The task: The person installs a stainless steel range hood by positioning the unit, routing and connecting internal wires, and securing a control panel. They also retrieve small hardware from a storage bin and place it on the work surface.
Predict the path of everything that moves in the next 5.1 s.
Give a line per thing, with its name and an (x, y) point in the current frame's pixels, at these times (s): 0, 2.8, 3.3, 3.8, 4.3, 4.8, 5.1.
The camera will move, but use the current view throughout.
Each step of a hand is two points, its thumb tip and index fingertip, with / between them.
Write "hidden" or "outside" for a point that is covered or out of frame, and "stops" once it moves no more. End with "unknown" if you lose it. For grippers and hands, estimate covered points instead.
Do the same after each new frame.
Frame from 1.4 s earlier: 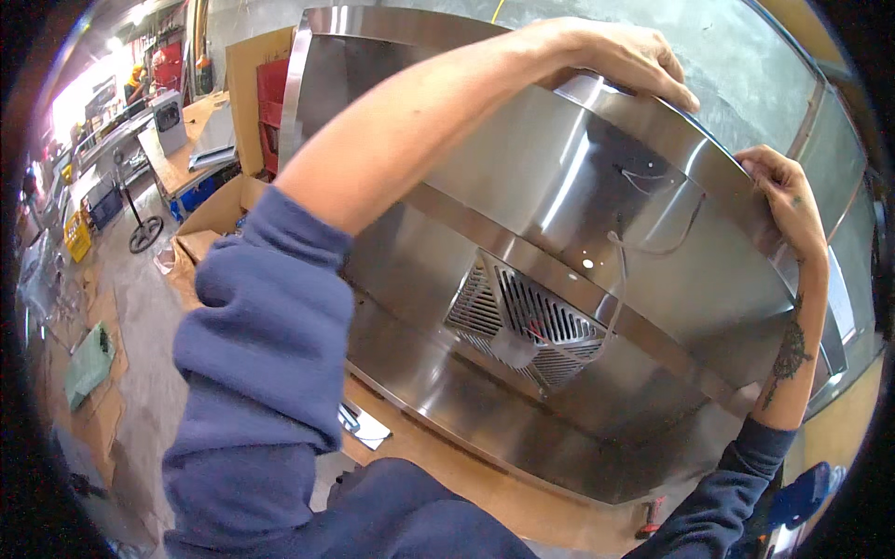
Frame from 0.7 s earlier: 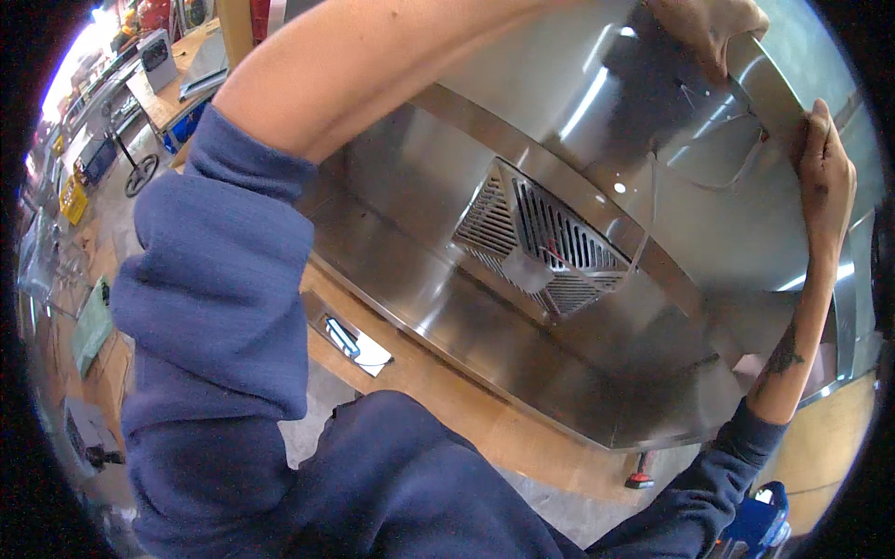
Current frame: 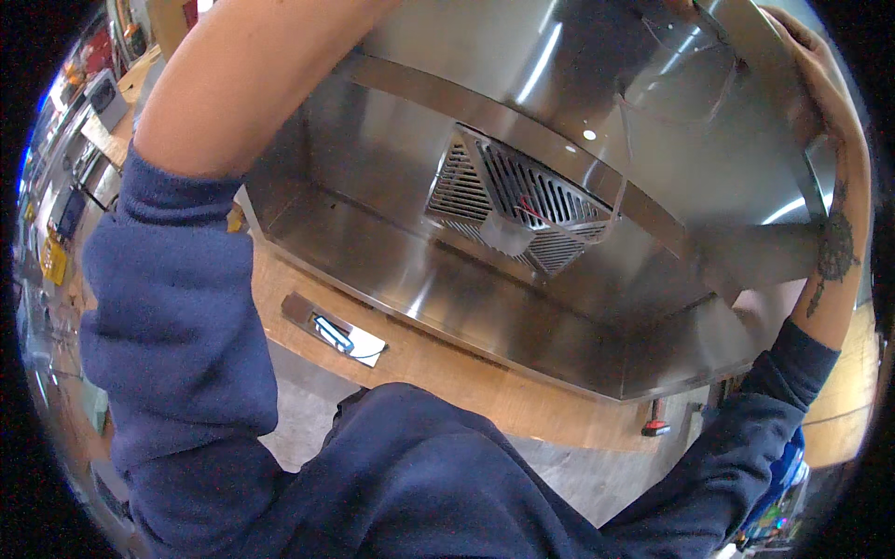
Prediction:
blue push-button control panel: hidden hidden hidden hidden (748, 27) (752, 48) (799, 94)

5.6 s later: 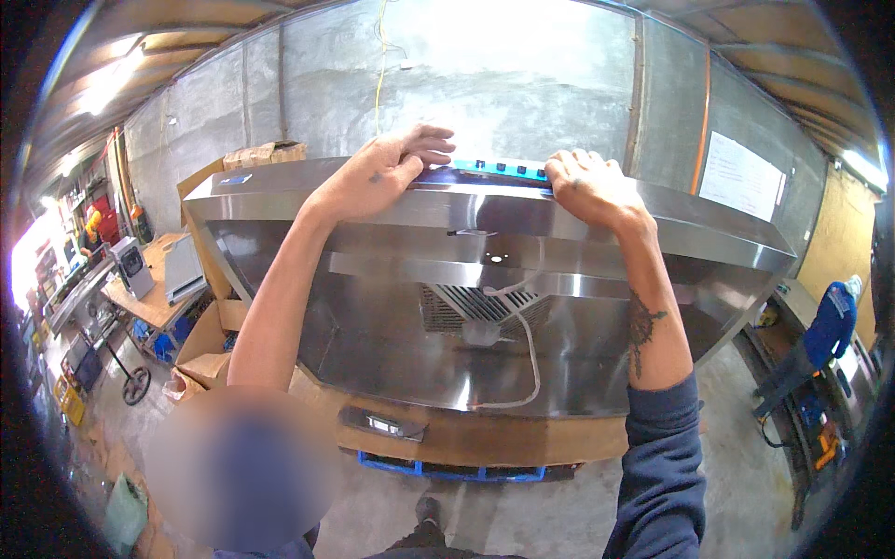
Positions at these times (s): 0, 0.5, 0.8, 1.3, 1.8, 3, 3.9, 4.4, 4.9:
blue push-button control panel: (499, 170) (536, 179) (545, 181) (535, 177) (536, 178) (501, 172) (504, 170) (500, 171) (508, 172)
left hand: (427, 162)/(450, 134) (509, 184)/(508, 159) (516, 181)/(513, 168) (511, 173)/(505, 162) (512, 177)/(498, 167) (464, 166)/(470, 161) (464, 171)/(465, 168) (459, 171)/(461, 166) (454, 225)/(473, 165)
right hand: (556, 176)/(557, 174) (574, 166)/(570, 164) (578, 151)/(574, 158) (569, 149)/(566, 156) (565, 155)/(562, 157) (537, 184)/(552, 167) (533, 184)/(548, 163) (532, 185)/(535, 164) (537, 180)/(532, 165)

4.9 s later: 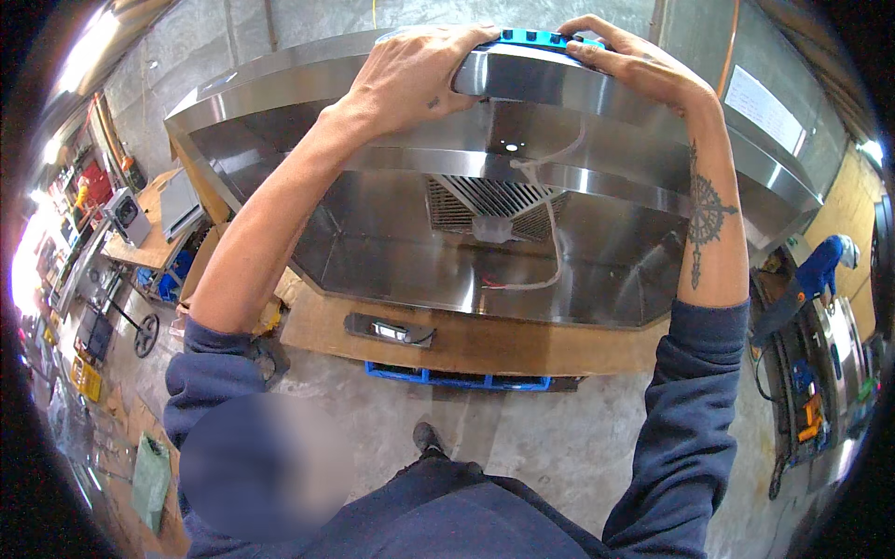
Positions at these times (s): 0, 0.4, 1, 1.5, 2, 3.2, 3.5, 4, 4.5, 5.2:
white sleeved cable with colored wire ends: (547, 198) (547, 198) (547, 198) (547, 198) (547, 198) (539, 149) (552, 152) (544, 157) (549, 155) (536, 145)
left hand: (469, 94)/(492, 28) (467, 86)/(487, 30) (456, 82)/(487, 24) (454, 82)/(487, 16) (458, 83)/(488, 26) (474, 26)/(474, 11) (493, 184)/(472, 198) (493, 190)/(505, 188) (498, 188)/(508, 177) (497, 179)/(505, 165)
right hand: (568, 49)/(559, 38) (574, 38)/(556, 38) (574, 17)/(571, 39) (555, 18)/(563, 33) (567, 17)/(579, 38) (506, 237)/(507, 219) (520, 253)/(526, 243) (514, 251)/(517, 247) (518, 242)/(522, 241) (515, 221)/(515, 235)

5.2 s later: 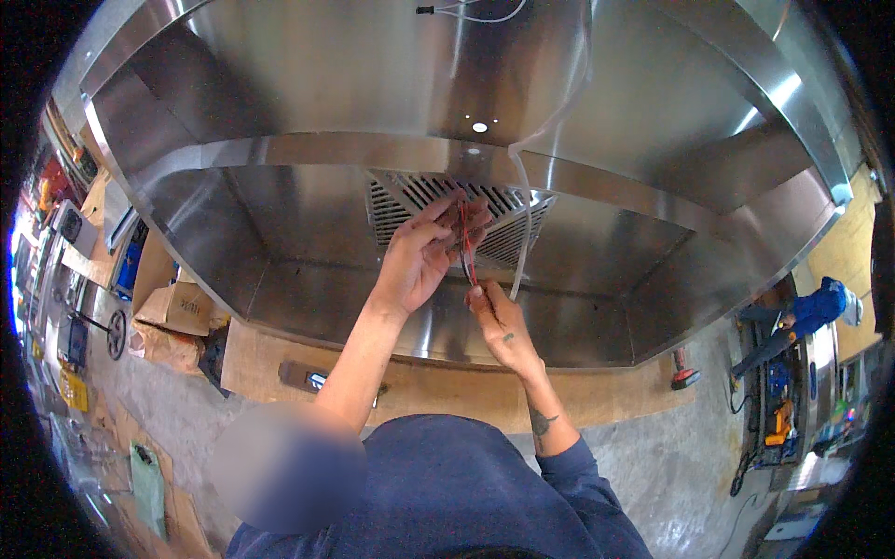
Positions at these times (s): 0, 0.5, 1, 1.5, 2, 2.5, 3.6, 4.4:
white sleeved cable with colored wire ends: (520, 170) (501, 166) (524, 154) (519, 135) (517, 115) (524, 113) (477, 142) (497, 154)
left hand: (446, 230)/(464, 196) (439, 224)/(455, 190) (470, 183)/(480, 177) (490, 145)/(500, 161) (475, 120)/(489, 133) (461, 142)/(474, 142) (426, 237)/(431, 237) (437, 249)/(442, 245)
right hand: (475, 290)/(475, 301) (493, 270)/(479, 294) (476, 267)/(481, 273) (470, 238)/(477, 242) (469, 210)/(478, 210) (481, 217)/(487, 221) (460, 276)/(457, 286) (468, 297)/(472, 288)

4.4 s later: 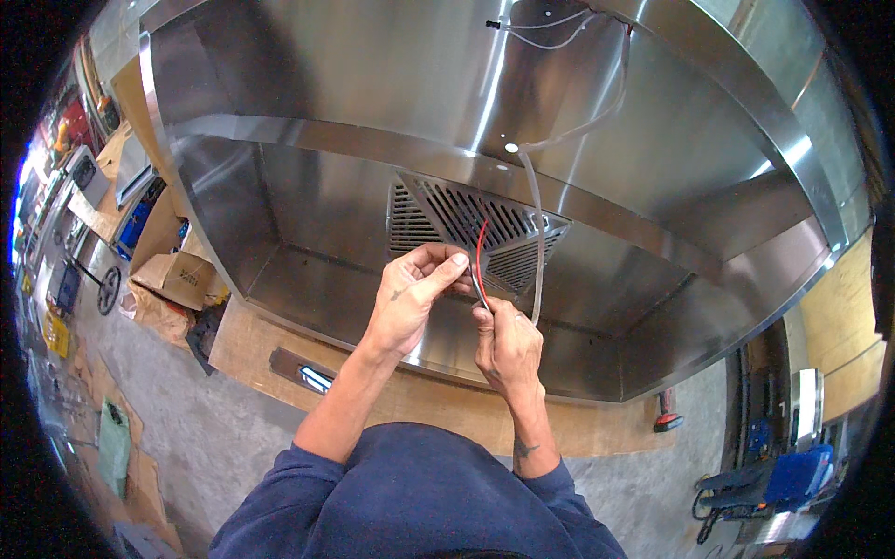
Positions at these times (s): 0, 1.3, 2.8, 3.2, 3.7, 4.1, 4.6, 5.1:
white sleeved cable with colored wire ends: (533, 179) (586, 210) (553, 184) (569, 198) (487, 178) (443, 248) (387, 245) (374, 252)
left hand: (459, 259)/(463, 256) (433, 201)/(436, 201) (304, 161)/(313, 161) (343, 201)/(341, 200) (255, 249)/(259, 249) (305, 347)/(299, 345) (205, 357)/(203, 359) (157, 331)/(140, 331)
right hand: (478, 309)/(483, 301) (481, 301)/(491, 290) (418, 280)/(445, 288) (448, 286)/(465, 283) (430, 242)/(456, 237) (502, 118)/(503, 116) (547, 117)/(536, 134) (549, 140)/(541, 136)

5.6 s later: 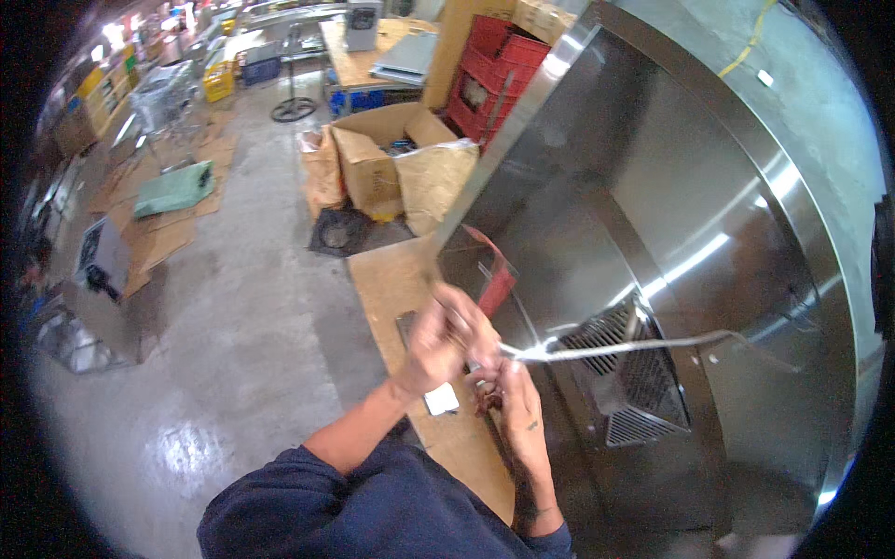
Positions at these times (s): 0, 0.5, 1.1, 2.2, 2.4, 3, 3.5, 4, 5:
white sleeved cable with colored wire ends: (657, 342) (628, 402) (620, 428) (598, 459) (601, 456) (590, 453) (606, 454) (627, 418) (704, 385)
left hand: (474, 345)/(468, 322) (475, 453)/(478, 440) (434, 472)/(438, 470) (382, 483)/(391, 478) (375, 481)/(385, 476) (375, 464)/(383, 474) (398, 438)/(412, 437) (423, 484)/(425, 482) (761, 356)/(758, 341)
right hand: (517, 367)/(491, 368) (545, 433)/(522, 433) (516, 461)/(488, 449) (516, 484)/(483, 472) (514, 482)/(483, 472) (522, 484)/(497, 464) (516, 492)/(487, 474) (520, 470)/(496, 449) (779, 339)/(771, 338)

